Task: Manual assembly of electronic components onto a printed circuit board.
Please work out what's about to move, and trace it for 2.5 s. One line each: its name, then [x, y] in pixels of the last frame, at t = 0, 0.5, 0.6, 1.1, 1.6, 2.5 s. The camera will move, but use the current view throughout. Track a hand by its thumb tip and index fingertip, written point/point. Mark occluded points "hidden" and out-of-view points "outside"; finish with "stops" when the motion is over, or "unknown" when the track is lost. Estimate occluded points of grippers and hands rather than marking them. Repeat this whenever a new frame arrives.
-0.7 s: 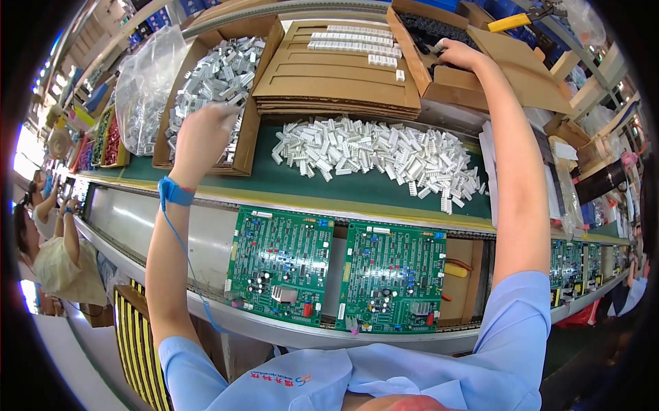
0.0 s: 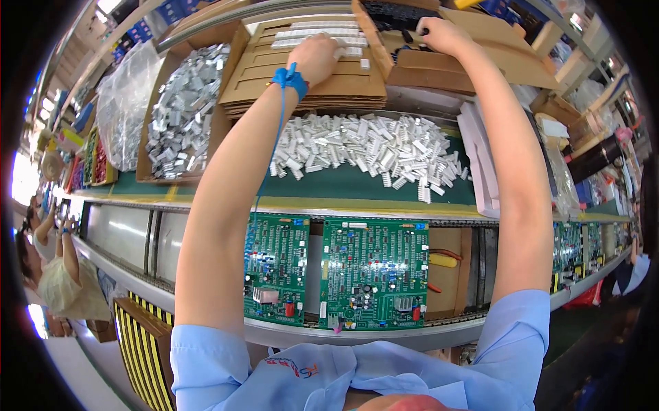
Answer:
small white plastic connector: [340, 51] [330, 52] [329, 50] [295, 98] [233, 217] [305, 256]
left hand: [345, 50]/[353, 43] [345, 46]/[343, 39] [342, 48]/[339, 39] [266, 54]/[270, 49] [240, 242]/[247, 216] [299, 274]/[303, 249]
right hand: [432, 39]/[429, 33] [530, 57]/[529, 51] [539, 95]/[538, 86] [524, 139]/[526, 124] [532, 132]/[531, 117] [532, 168]/[520, 148]

